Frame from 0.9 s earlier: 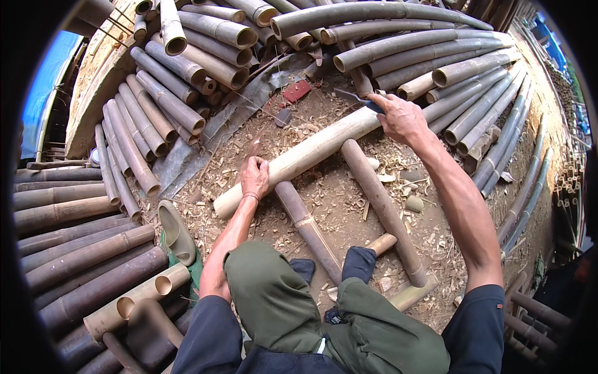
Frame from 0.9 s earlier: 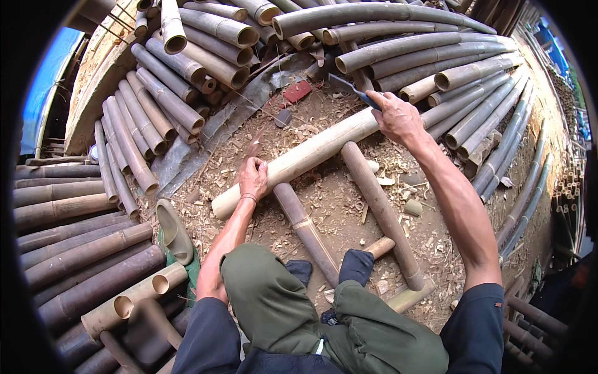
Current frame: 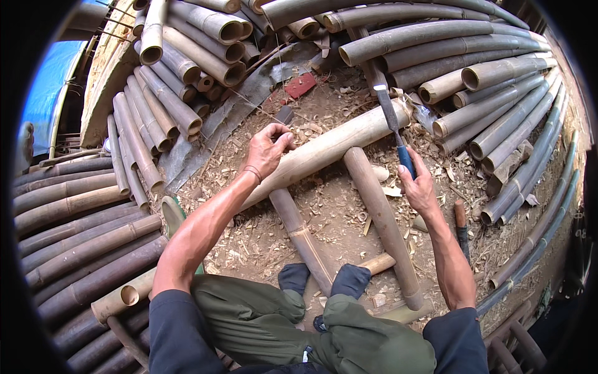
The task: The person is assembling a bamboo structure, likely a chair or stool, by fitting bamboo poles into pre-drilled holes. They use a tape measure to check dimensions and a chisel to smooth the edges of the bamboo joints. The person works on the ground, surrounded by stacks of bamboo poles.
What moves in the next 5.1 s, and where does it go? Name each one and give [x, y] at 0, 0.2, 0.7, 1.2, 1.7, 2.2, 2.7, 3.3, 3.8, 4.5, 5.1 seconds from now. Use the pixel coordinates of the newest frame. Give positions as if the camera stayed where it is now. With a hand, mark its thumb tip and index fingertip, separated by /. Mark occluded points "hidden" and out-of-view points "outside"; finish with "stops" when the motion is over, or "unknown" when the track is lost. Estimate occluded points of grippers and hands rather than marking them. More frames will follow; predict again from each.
blue-handled chisel: [396, 133] [402, 149] [397, 150] [365, 154] [366, 156] [367, 161] [374, 158] [392, 157] [366, 154] [386, 152] [388, 160]
left hand: [291, 136]/[290, 136] [326, 139]/[324, 130] [345, 149]/[344, 144] [348, 150]/[345, 146] [350, 154]/[344, 150] [349, 155]/[343, 151] [334, 169]/[311, 138] stops
right hand: [399, 165]/[403, 148] [403, 180]/[407, 166] [395, 182]/[402, 167] [376, 178]/[382, 166] [377, 176]/[379, 157] [377, 181]/[379, 162] [382, 180]/[385, 164] [383, 180]/[388, 167] [380, 178]/[384, 165] [384, 171]/[387, 159] [382, 175]/[386, 164]

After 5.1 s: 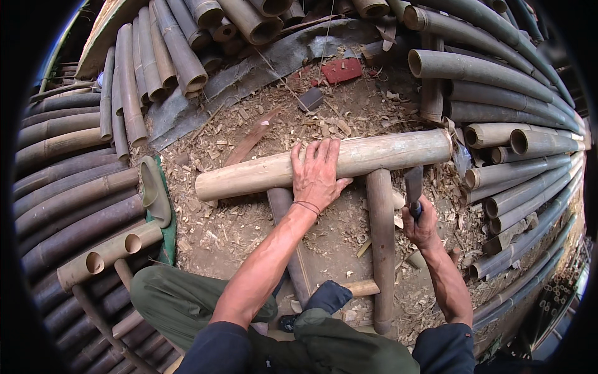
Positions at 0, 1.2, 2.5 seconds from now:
blue-handled chisel: [414, 192] [391, 176] [377, 179]
left hand: [348, 180]/[339, 139] [348, 179]/[339, 139] [330, 177]/[341, 136]
right hand: [401, 205]/[411, 196] [401, 196]/[408, 187] [351, 196]/[357, 195]

